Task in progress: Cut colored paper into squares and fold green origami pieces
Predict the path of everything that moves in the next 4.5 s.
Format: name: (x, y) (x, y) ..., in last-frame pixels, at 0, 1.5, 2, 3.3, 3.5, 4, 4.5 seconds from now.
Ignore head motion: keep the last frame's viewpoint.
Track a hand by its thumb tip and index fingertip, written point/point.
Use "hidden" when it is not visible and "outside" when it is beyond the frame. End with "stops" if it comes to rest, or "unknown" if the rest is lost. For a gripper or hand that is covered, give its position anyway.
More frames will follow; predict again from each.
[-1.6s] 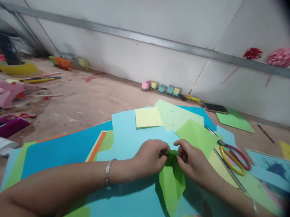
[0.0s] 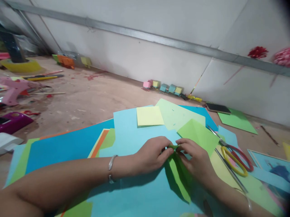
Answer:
folded green origami paper: (180, 172) (165, 167) (172, 169) (174, 176) (175, 180) (175, 183) (170, 183)
left hand: (170, 151)/(171, 154) (166, 143)/(172, 146) (168, 146)/(174, 149) (161, 151)/(169, 154) (167, 151)/(172, 152) (168, 155)/(165, 159) (165, 150)/(165, 160)
right hand: (180, 151)/(177, 155) (177, 153)/(174, 149) (178, 150)/(176, 151) (185, 154)/(180, 155) (183, 154)/(180, 158) (179, 154)/(180, 159) (186, 158)/(182, 167)

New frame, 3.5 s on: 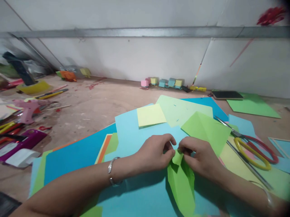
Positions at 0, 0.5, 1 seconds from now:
folded green origami paper: (181, 181) (182, 183) (176, 184)
left hand: (170, 150)/(175, 150) (172, 153)/(170, 158) (168, 149)/(169, 160)
right hand: (188, 151)/(185, 156) (184, 152)/(185, 157) (192, 156)/(188, 165)

